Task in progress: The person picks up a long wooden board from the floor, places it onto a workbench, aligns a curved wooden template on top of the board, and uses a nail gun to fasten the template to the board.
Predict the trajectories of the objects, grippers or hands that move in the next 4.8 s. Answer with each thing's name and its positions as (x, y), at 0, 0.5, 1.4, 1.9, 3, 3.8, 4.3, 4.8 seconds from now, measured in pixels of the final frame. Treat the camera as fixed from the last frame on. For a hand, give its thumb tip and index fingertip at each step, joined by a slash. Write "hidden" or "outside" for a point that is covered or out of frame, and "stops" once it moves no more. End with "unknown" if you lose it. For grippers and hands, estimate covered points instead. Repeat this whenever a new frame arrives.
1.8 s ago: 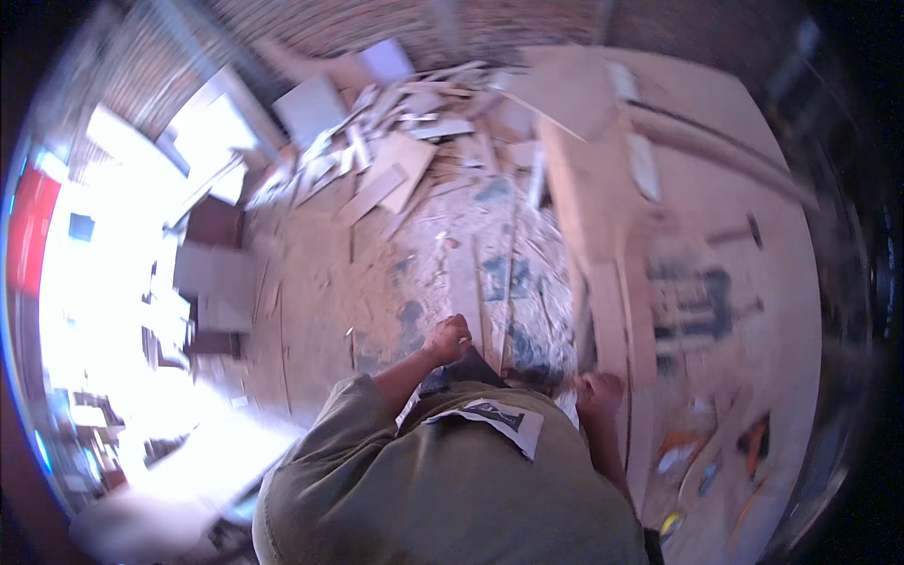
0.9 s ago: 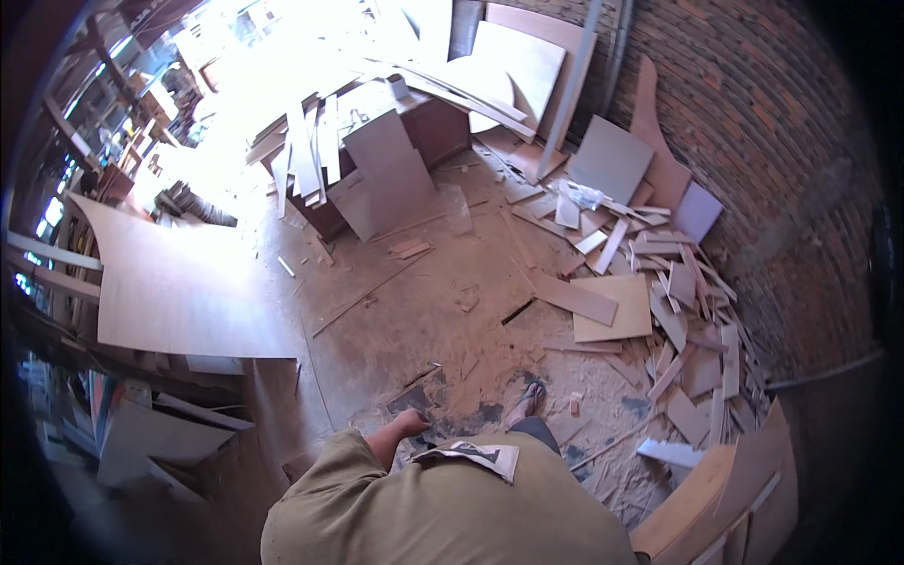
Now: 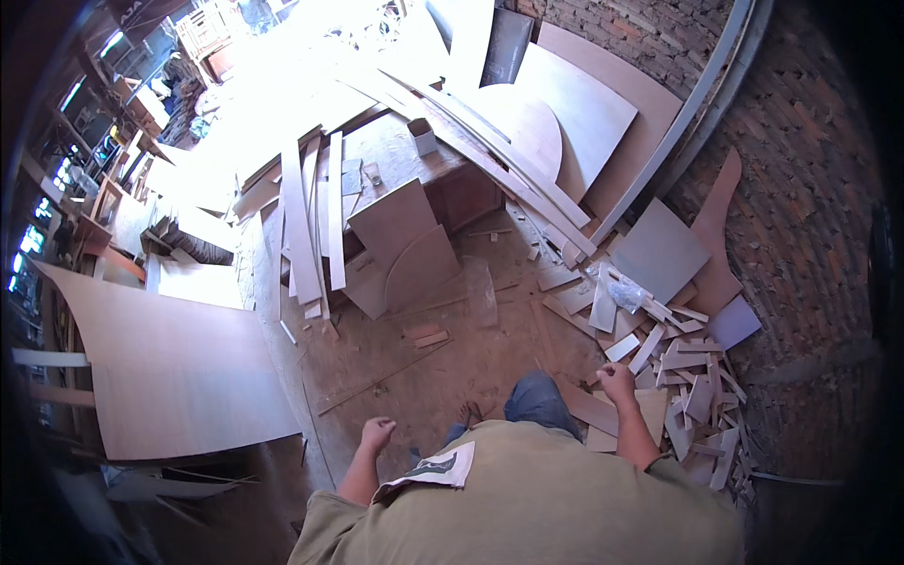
long straight plywood board: (501, 148) (495, 152) (496, 147) (528, 166) (512, 262) (484, 362) (460, 489) outside
left hand: (394, 424)/(390, 421) (421, 388)/(414, 393) (415, 268)/(411, 268) (452, 153)/(466, 176) (529, 296)/(530, 289) (444, 192)/(470, 217) (514, 278)/(517, 293) (588, 504)/(588, 500)
right hand: (599, 373)/(605, 368) (571, 227)/(583, 211) (570, 228)/(577, 209) (684, 353)/(688, 334) (551, 326)/(580, 297) (498, 464)/(527, 455) (447, 554)/(466, 560) outside

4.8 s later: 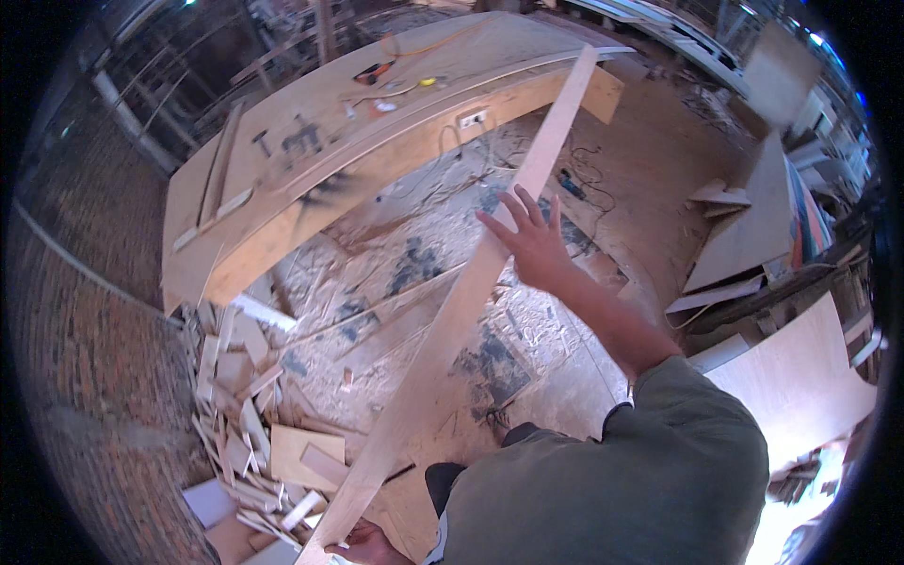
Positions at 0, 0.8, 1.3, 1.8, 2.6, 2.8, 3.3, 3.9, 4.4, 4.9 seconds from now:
long straight plywood board: (459, 311) (440, 299) (471, 218) (467, 205) (446, 199) (453, 195) (476, 182) (447, 210) stops
long pale plywood strip: (417, 110) (417, 110) (417, 110) (417, 110) (417, 110) (417, 110) (417, 110) (474, 110) (463, 122) (466, 125)
left hand: (321, 540)/(322, 528) (292, 274)/(309, 258) (324, 190)/(333, 184) (334, 163)/(341, 161) (408, 121)/(413, 122) (423, 116)/(429, 119) (419, 117)/(386, 104) (408, 135)/(390, 120) (426, 118)/(408, 106) (426, 123)/(409, 115)
right hand: (513, 259)/(482, 222) (473, 200)/(456, 191) (500, 107)/(485, 102) (510, 92)/(492, 83) (528, 79)/(510, 70) (508, 87)/(485, 80) (510, 87)/(493, 81) (516, 75)/(501, 68) (534, 78)/(516, 70) (533, 82)/(516, 74)

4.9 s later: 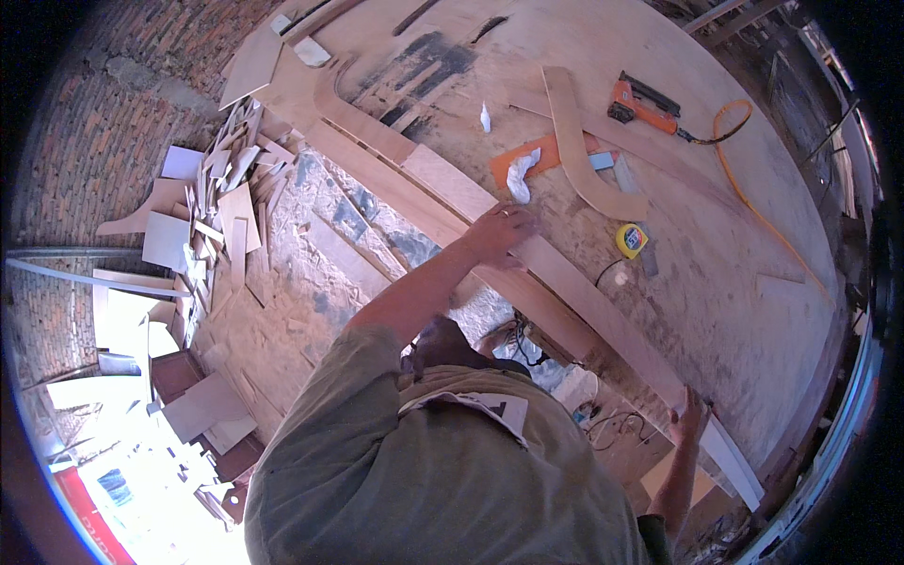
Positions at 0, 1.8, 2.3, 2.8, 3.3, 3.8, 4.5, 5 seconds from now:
long pale plywood strip: (593, 305) (584, 296) (557, 269) (526, 243) (524, 241) (523, 243) (501, 217) (489, 214)
left hand: (519, 267)/(533, 228) (510, 263)/(525, 222) (435, 184)/(445, 142) (399, 177)/(420, 142) (400, 178)/(421, 149) (401, 178)/(421, 150) (399, 176)/(429, 133) (405, 170)/(428, 128)
right hand: (672, 416)/(690, 387) (692, 420)/(705, 388) (535, 287)/(550, 255) (482, 236)/(496, 201) (486, 235)/(496, 205) (486, 236)/(496, 208) (416, 185)/(432, 155) (413, 180)/(427, 157)

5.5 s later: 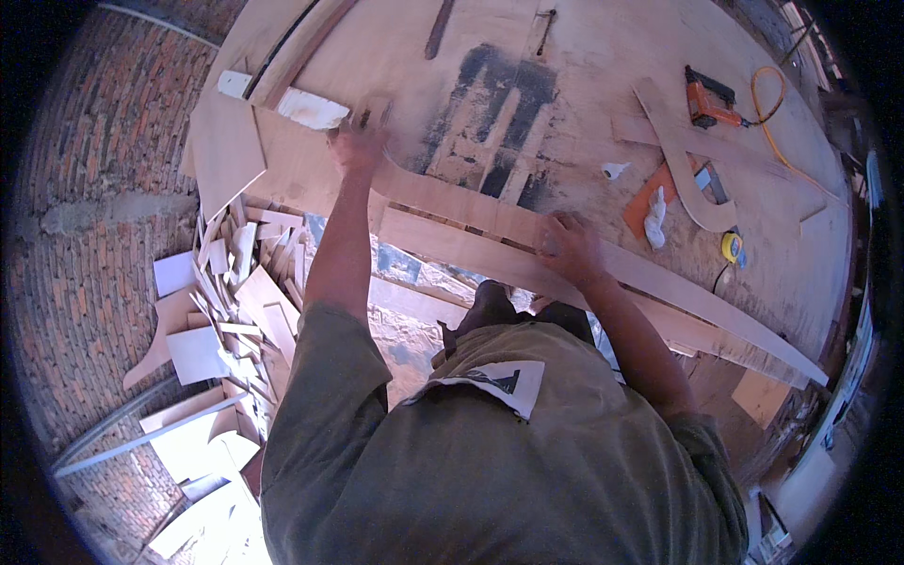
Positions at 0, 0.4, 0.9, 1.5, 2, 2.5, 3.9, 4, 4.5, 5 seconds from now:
long pale plywood strip: (664, 285) (670, 292) (663, 290) (662, 288) (658, 286) (699, 310) (709, 311) (688, 302) (662, 288) (665, 291)
curved J-shaped wooden template: (410, 189) (416, 190) (412, 185) (426, 185) (417, 180) (447, 192) (416, 186) (393, 176) (424, 183) (428, 183)
left hand: (382, 131)/(348, 116) (392, 125)/(363, 116) (391, 126)/(368, 122) (455, 156)/(432, 122) (522, 245)/(536, 208) (525, 246)/(533, 206) (522, 247)/(536, 209) (519, 247)/(532, 204) (527, 251)/(543, 214) (531, 251)/(549, 214)
right hand: (547, 249)/(549, 220) (548, 251)/(554, 225) (549, 252)/(554, 224) (549, 251)/(554, 224) (553, 259)/(558, 224) (579, 267)/(585, 235) (583, 263)/(585, 246) (583, 270)/(584, 246) (591, 274)/(597, 244) (591, 275)/(595, 239)

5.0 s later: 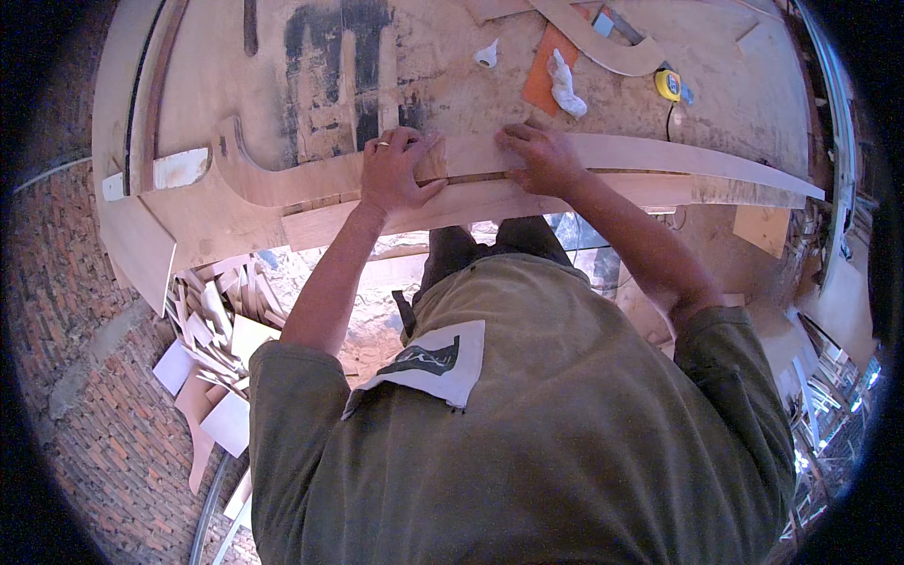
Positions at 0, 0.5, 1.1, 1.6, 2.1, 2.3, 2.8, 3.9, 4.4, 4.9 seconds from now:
curved J-shaped wooden template: (292, 184) (291, 184) (290, 185) (287, 188) (285, 189) (287, 193) (311, 190) stops
orange and black nail gun: outside outside outside outside outside outside outside outside (464, 77) (463, 88)
left hand: (438, 182)/(436, 136) (439, 180)/(430, 135) (438, 181)/(433, 136) (427, 167)/(425, 128) (419, 170)/(397, 158) (448, 169)/(412, 161) (466, 172)/(393, 167) (479, 162)/(402, 158) (482, 159)/(406, 154) (484, 159)/(406, 152)
right hand: (516, 172)/(500, 134) (513, 170)/(499, 131) (511, 170)/(499, 136) (509, 166)/(498, 138) (511, 170)/(497, 133) (510, 169)/(497, 131) (563, 57)/(562, 32) outside (470, 62)/(442, 76) (473, 74)/(445, 88)

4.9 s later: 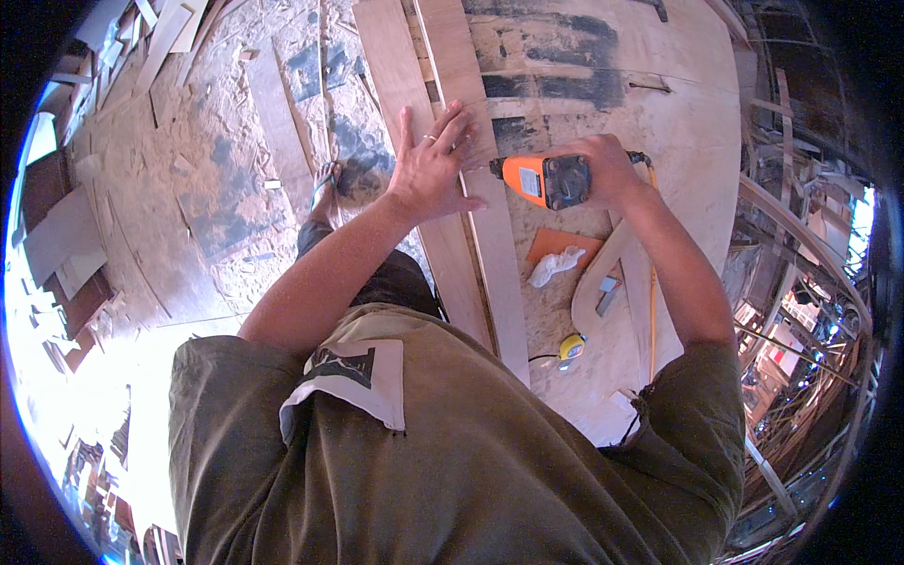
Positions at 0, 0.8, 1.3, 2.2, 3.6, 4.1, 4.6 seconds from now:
orange and black nail gun: (552, 179) (551, 176) (530, 179) (541, 169) (554, 158) (688, 231) (656, 248)
left hand: (477, 206)/(476, 128) (478, 201)/(476, 126) (477, 201)/(476, 126) (478, 201)/(475, 124) (475, 201)/(473, 126) (470, 200)/(471, 121) (426, 167)/(452, 98)
right hand: (564, 187)/(548, 163) (564, 186)/(552, 158) (544, 190)/(526, 162) (564, 188)/(545, 149) (569, 187)/(566, 138) (674, 231)/(692, 202) (641, 252)/(665, 241)

